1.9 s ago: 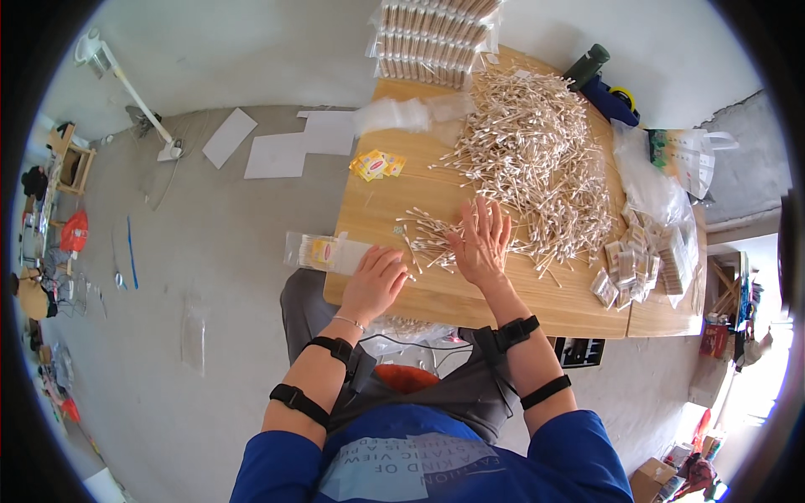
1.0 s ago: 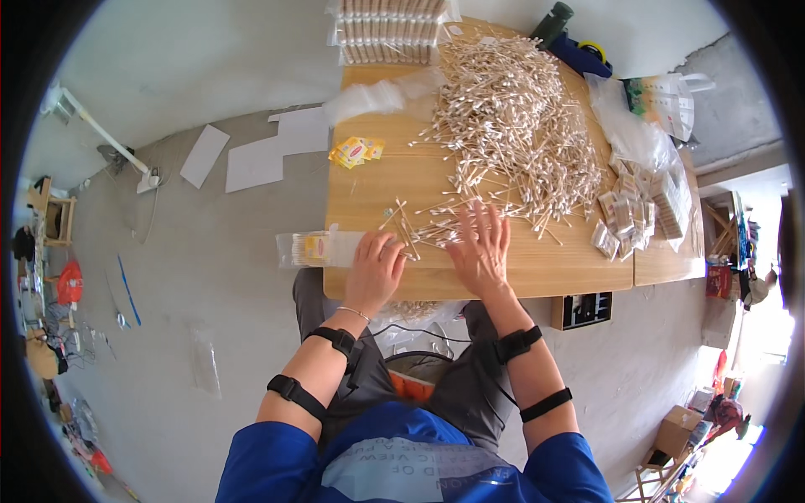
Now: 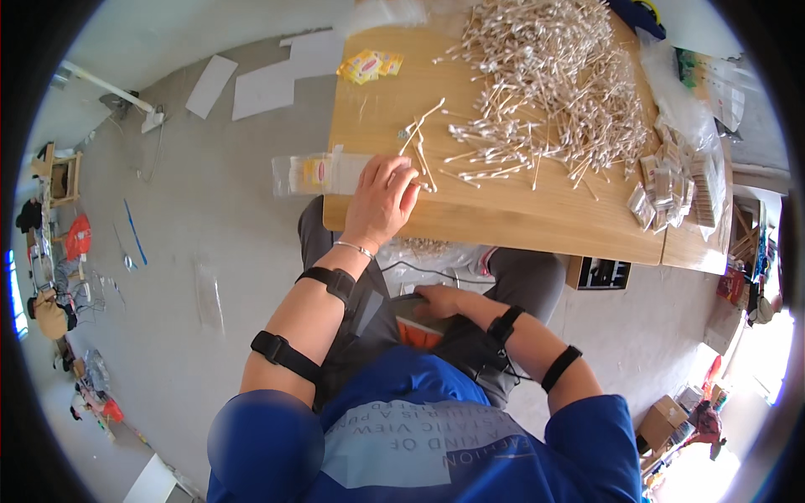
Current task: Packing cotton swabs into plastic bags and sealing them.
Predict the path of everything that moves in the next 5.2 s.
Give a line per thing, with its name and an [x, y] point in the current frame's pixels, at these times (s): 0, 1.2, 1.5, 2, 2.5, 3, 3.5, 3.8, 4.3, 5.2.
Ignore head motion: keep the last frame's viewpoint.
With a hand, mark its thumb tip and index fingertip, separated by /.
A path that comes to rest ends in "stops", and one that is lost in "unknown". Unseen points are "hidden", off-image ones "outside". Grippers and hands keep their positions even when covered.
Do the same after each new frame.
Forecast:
orange-seated stool: [419, 332] [421, 327] [422, 336] [435, 333] [417, 354] [413, 319] stops
small bundle of cotton swabs: [423, 158] [423, 158] [423, 158] [423, 158] [423, 158] [423, 158] [423, 158] [423, 158] [423, 158] [416, 175]
left hand: [414, 187]/[414, 174] [400, 327]/[404, 301] [406, 298]/[406, 296] [433, 296]/[426, 283] [393, 332]/[387, 328] [401, 283]/[388, 279] [383, 242]/[379, 237] [399, 232]/[397, 225] [412, 217]/[417, 203] [411, 188]/[408, 162]
right hand: [413, 315]/[415, 297] [436, 332]/[437, 322] [441, 324]/[447, 312] [467, 294]/[468, 324] [428, 316]/[430, 325] [402, 294]/[419, 296] [451, 272]/[446, 268] [472, 270]/[467, 265] [482, 218]/[484, 207] [439, 182]/[437, 168]

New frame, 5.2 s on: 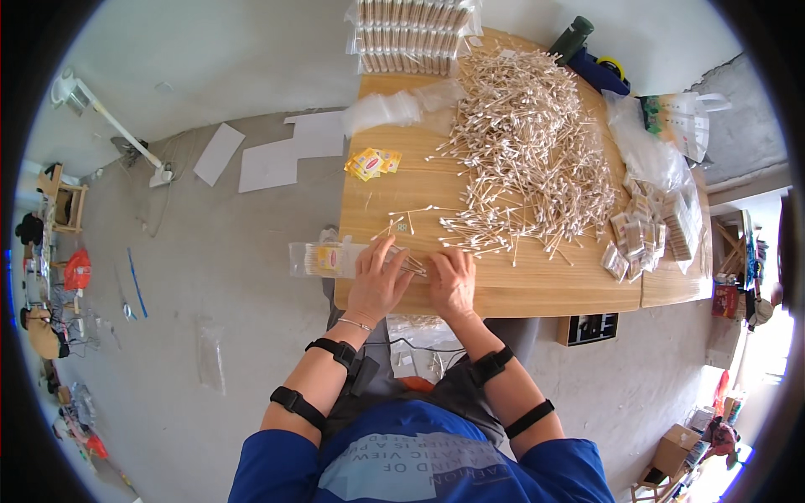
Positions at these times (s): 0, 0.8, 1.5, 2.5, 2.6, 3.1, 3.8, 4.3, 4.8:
few white-tipped cotton swabs: hidden hidden hidden [419, 223] [428, 226] [422, 209] [421, 235] [391, 237] [432, 319]
left hand: [408, 272]/[405, 250] [401, 243]/[397, 243] [407, 233]/[404, 231] [413, 224]/[410, 219] [423, 226]/[418, 222] [415, 215]/[410, 214] [415, 246]/[421, 238] [385, 245]/[392, 230] [423, 319]/[432, 312]
right hand: [432, 265]/[430, 254] [461, 259]/[471, 241] [460, 261]/[469, 240] [459, 260]/[470, 240] [459, 260]/[469, 240] [459, 260]/[469, 239] [460, 259]/[470, 239] [461, 260]/[469, 241] [427, 258]/[428, 254]

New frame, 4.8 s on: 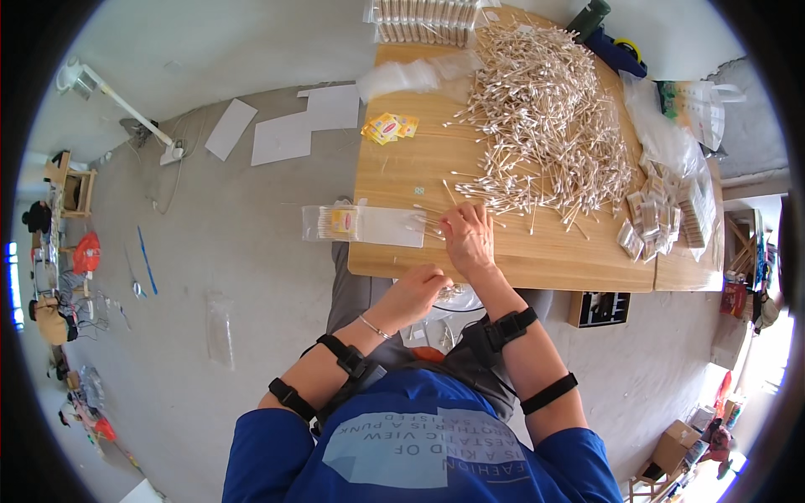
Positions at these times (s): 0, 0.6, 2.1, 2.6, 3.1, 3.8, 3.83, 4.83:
small bundle of cotton swabs: [430, 224] [434, 226] [448, 235] stops
left hand: [438, 288]/[447, 281] [418, 251]/[422, 234] [442, 246]/[439, 225] [443, 243]/[433, 206] [441, 244]/[439, 222] [440, 247]/[441, 227] [440, 247]/[441, 227] [437, 240]/[436, 216]
right hand: [443, 225]/[445, 221] [449, 230]/[451, 223] [460, 230]/[456, 222] [476, 218]/[474, 209] [495, 215]/[496, 209] [488, 222]/[491, 217] [485, 222]/[489, 217] [490, 238]/[494, 235]

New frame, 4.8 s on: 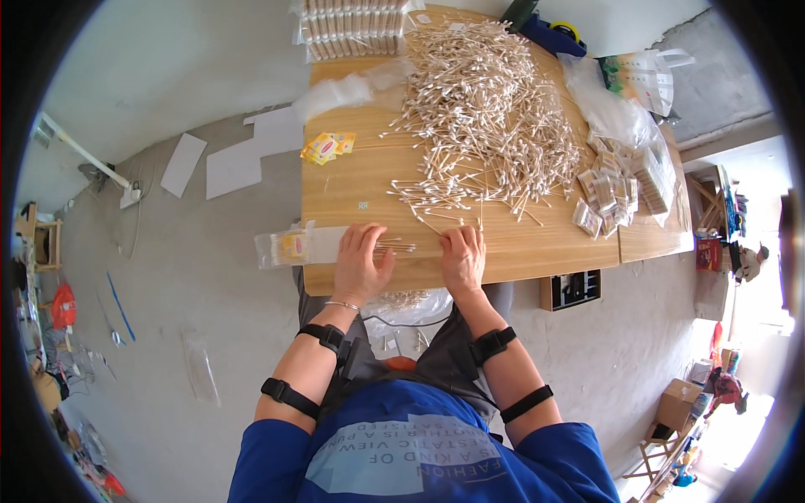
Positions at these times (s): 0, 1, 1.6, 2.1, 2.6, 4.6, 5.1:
left hand: [387, 251]/[382, 228] [385, 249]/[380, 238] [387, 252]/[384, 240] [389, 251]/[384, 239] [386, 242]/[382, 226] [369, 190]/[366, 195] [369, 191]/[367, 189]
right hand: [441, 241]/[444, 237] [472, 232]/[476, 230] [419, 212]/[422, 199] [419, 226]/[415, 205] [438, 240]/[448, 216] stops

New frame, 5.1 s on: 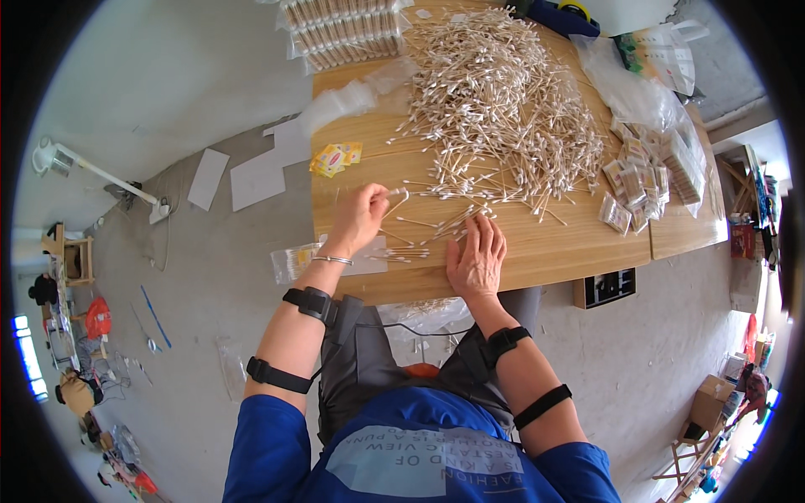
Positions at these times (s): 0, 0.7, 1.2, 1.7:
few white-tipped cotton swabs: [395, 199] [418, 187] [376, 182] [430, 310]
left hand: [383, 198]/[381, 197] [414, 191]/[409, 184] [381, 197]/[382, 202] [426, 316]/[430, 306]

